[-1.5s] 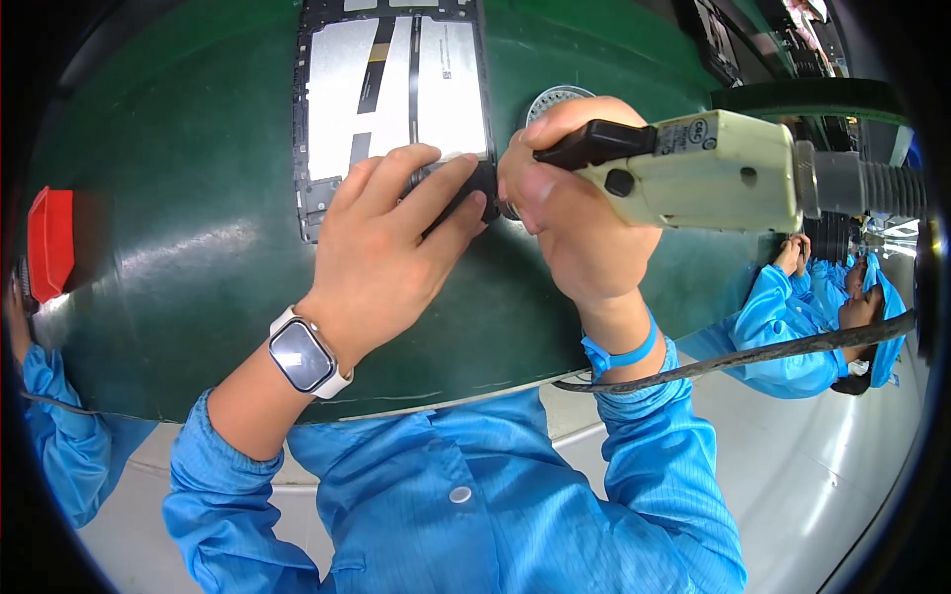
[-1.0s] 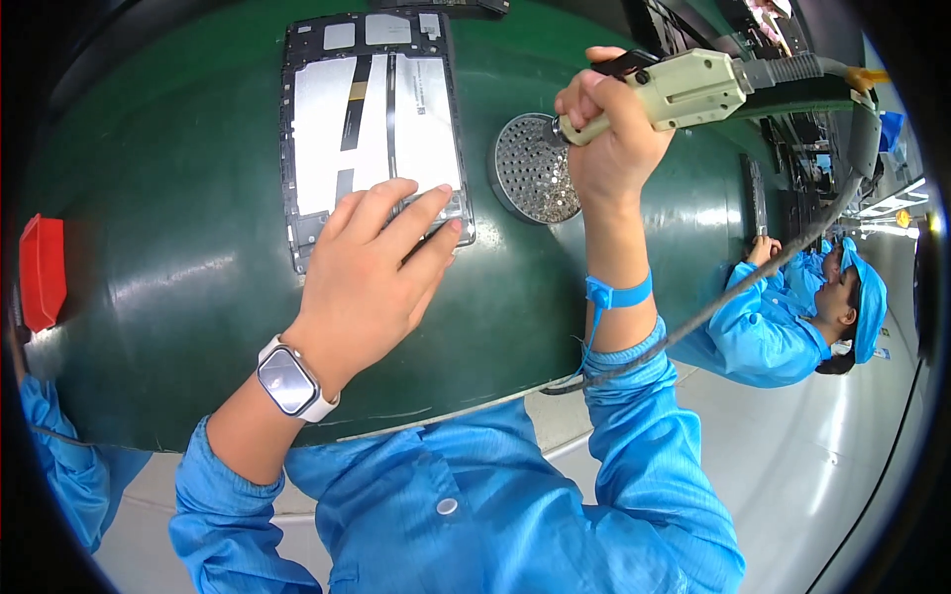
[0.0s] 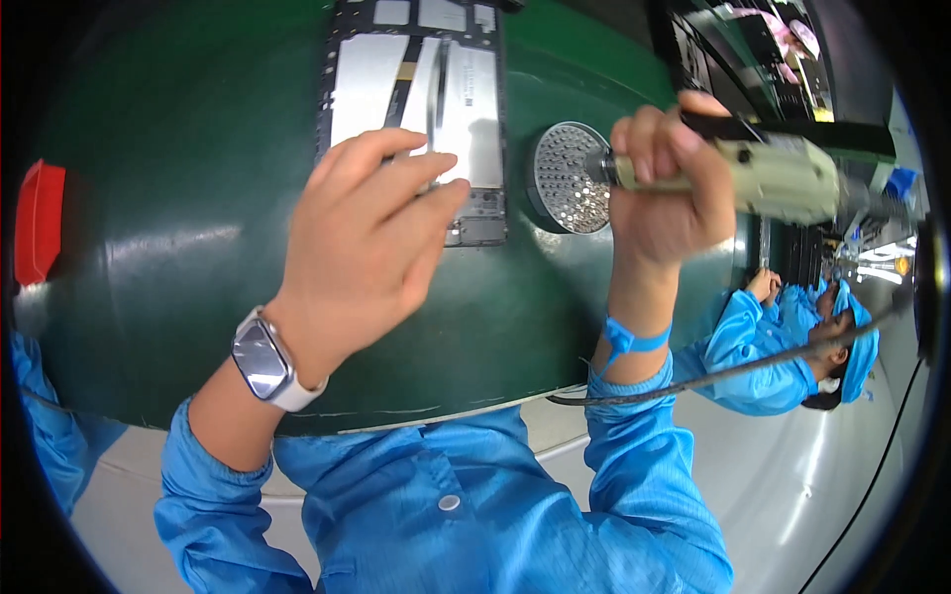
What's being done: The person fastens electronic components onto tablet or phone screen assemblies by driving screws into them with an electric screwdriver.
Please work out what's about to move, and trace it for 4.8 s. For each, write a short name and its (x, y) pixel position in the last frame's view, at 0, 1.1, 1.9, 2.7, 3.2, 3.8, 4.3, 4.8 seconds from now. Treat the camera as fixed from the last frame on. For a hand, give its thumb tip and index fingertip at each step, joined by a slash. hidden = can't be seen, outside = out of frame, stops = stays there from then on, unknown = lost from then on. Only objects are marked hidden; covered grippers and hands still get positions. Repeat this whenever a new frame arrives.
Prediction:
cream electric screwdriver: (750, 175) (734, 200) (726, 206) (733, 158) (681, 105) (675, 109) (685, 129) (681, 154)
tablet screen assembly: (418, 111) (422, 118) (507, 134) (497, 116) outside outside hidden hidden
tablet screen assembly: outside outside outside outside outside outside outside (416, 14)
left hand: (437, 218)/(457, 193) (423, 249)/(439, 216) (413, 251)/(427, 230) (322, 202)/(302, 131) (76, 116)/(94, 80) (146, 26)/(133, 11) outside (266, 131)/(261, 96)
right hand: (686, 136)/(676, 82) (570, 199)/(578, 138) (599, 186)/(616, 135) (648, 128)/(649, 91) (603, 84)/(607, 61) (598, 87)/(601, 69) (609, 100)/(632, 84) (615, 123)/(651, 107)

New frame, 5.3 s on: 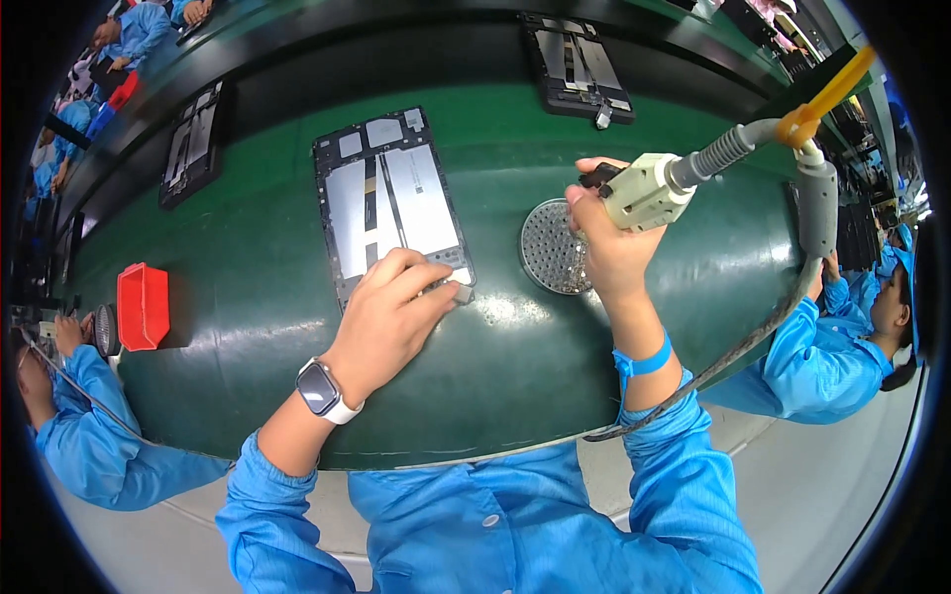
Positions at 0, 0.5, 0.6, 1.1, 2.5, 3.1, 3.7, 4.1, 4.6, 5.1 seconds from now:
cream electric screwdriver: (642, 193) (646, 192) (641, 195) (573, 196) (562, 229) (569, 204) (552, 197) (635, 152) (622, 149) (653, 172)
left hand: (439, 310)/(449, 287) (452, 295)/(455, 279) (451, 292)/(451, 279) (445, 293)/(451, 277) (453, 302)/(448, 291) (450, 298)/(454, 280) (449, 293)/(454, 277) (444, 285)/(448, 269) (445, 286)/(448, 269) (373, 161)/(357, 137)
right hand: (570, 192)/(595, 163) (567, 189)/(585, 164) (556, 199)/(575, 171) (470, 221)/(477, 189) (461, 265)/(448, 219) (478, 224)/(484, 190) (458, 226)/(463, 197) (572, 154)/(577, 140) (570, 155)/(574, 145) (584, 171)/(596, 152)

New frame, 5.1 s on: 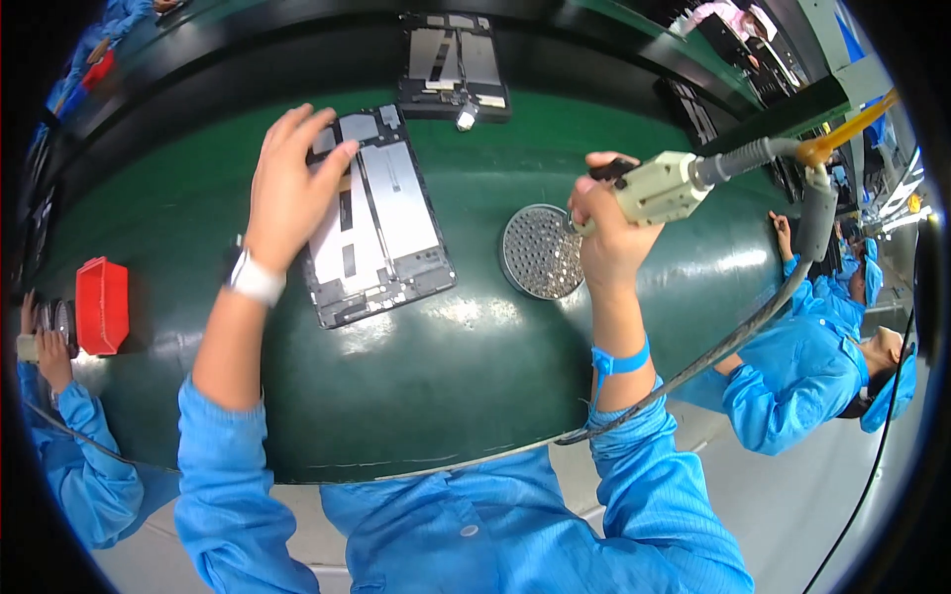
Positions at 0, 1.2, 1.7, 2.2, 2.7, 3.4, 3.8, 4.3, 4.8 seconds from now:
cream electric screwdriver: (654, 190) (573, 312) (574, 248) (601, 232) (609, 230) (624, 233) (626, 232) (626, 232) (671, 182)
tablet screen assembly: (374, 212) (323, 322) (363, 269) (432, 257) (459, 256) (473, 265) (476, 270) (481, 276) (422, 255)
left hand: (345, 153)/(328, 125) (379, 257)/(375, 235) (438, 351)/(447, 322) (428, 343)/(435, 323) (429, 344)/(435, 325) (433, 341)/(438, 321) (435, 341)/(440, 324) (440, 343)/(444, 322) (390, 344)/(354, 300)
right hand: (581, 182)/(595, 162) (459, 331)/(452, 299) (471, 292)/(471, 259) (492, 258)/(499, 228) (500, 259)/(512, 228) (508, 257)/(520, 227) (510, 256)/(523, 223) (512, 256)/(522, 220) (593, 185)/(592, 162)

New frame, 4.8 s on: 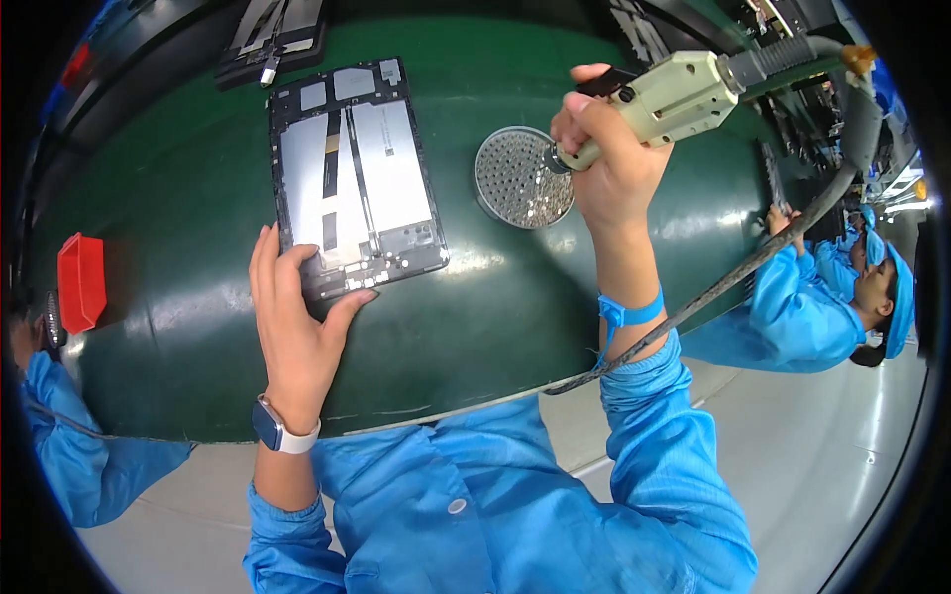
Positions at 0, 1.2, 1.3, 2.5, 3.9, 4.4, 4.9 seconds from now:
cream electric screwdriver: (669, 101) (645, 135) (648, 140) (627, 149) (606, 149) (589, 147) (660, 122)
tablet screen assembly: (354, 178) (148, 92) (138, 99) (125, 99) stops
tablet screen assembly: (276, 36) (276, 36) (276, 36) (276, 36) (359, 151) (363, 148) (366, 143)
left hand: (348, 293)/(304, 245) (98, 149)/(96, 146) (95, 151)/(90, 150) (293, 234)/(289, 225) (422, 261)/(428, 230) stops
right hand: (574, 100)/(573, 76) (555, 124)/(573, 101) (556, 126)/(574, 103) (545, 145)/(563, 113) (486, 170)/(480, 128) (479, 171)/(482, 128) (584, 111)/(592, 94)

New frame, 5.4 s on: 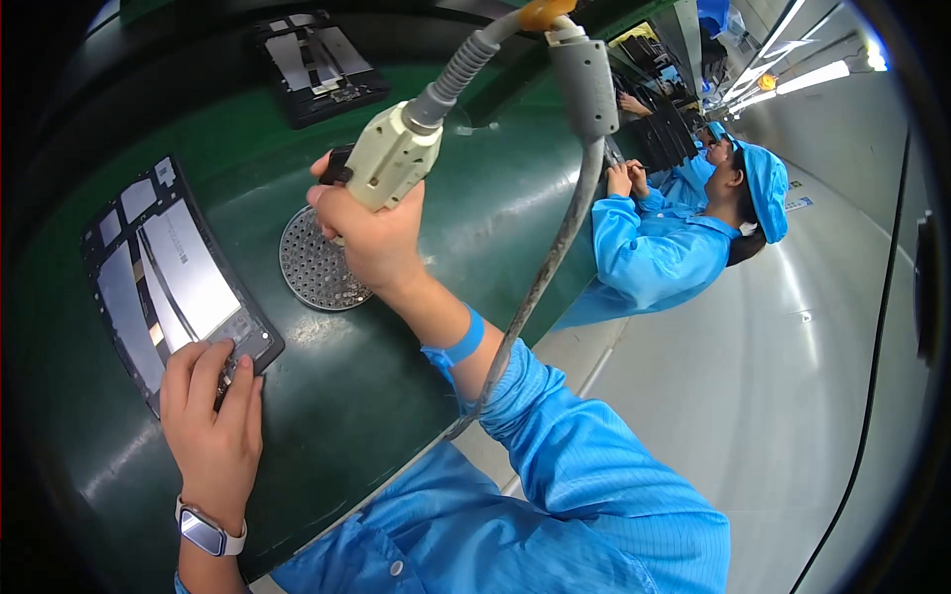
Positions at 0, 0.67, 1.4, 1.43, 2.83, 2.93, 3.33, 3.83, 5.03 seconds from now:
cream electric screwdriver: (386, 160) (417, 173) (466, 211) (465, 214) (503, 362) (510, 358) (541, 339) (568, 334) (587, 294)
tablet screen assembly: (171, 285) (166, 282) (189, 254) (186, 256) (214, 237) (218, 234) (232, 238) (253, 240) (225, 282)
left hand: (244, 387)/(238, 365) (236, 409)/(233, 377) (263, 401)/(254, 386) (260, 403)/(251, 388) (338, 437)/(294, 378) (347, 437)/(300, 377) (368, 435)/(315, 390) (381, 428)/(349, 402) (378, 415)/(376, 404)
right hand: (315, 189)/(325, 167) (311, 213)/(322, 173) (350, 242)/(346, 181) (347, 245)/(344, 186) (379, 424)/(355, 390) (386, 424)/(363, 388) (428, 414)/(404, 377) (463, 418)/(446, 369) (467, 399)/(439, 357)

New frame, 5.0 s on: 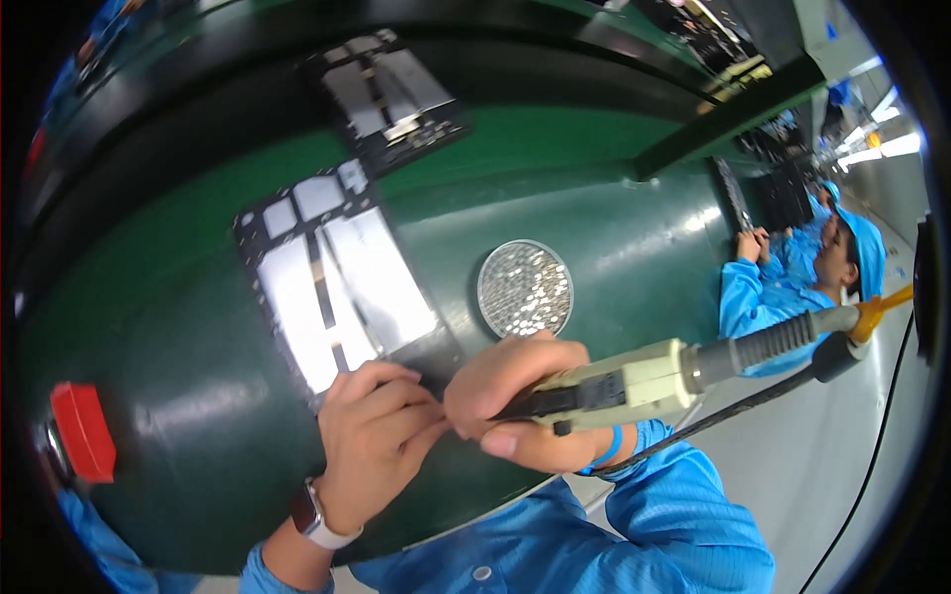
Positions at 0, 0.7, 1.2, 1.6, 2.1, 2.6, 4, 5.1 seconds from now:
cream electric screwdriver: (621, 389) (627, 379) (566, 338) (552, 356) (598, 313) (672, 298) (612, 221) (608, 221)
tablet screen assembly: (342, 290) (322, 307) (317, 313) (307, 320) (337, 330) (358, 315) (155, 167) (152, 182)
tablet screen assembly: (386, 98) (386, 98) (386, 98) (386, 98) (386, 98) (386, 98) (386, 98) (340, 139)
left hand: (438, 422)/(438, 413) (441, 412)/(434, 390) (407, 403)/(408, 382) (395, 391)/(393, 377) (407, 387)/(403, 365) (411, 395)/(401, 376) (169, 235)/(146, 218) (300, 186)/(286, 171)
right hand: (493, 439)/(479, 404) (527, 401)/(519, 342) (451, 361)/(435, 308) (417, 378)/(409, 345) (483, 336)/(481, 291) (572, 308)/(578, 268) (532, 238)/(534, 207) (531, 238)/(536, 210)

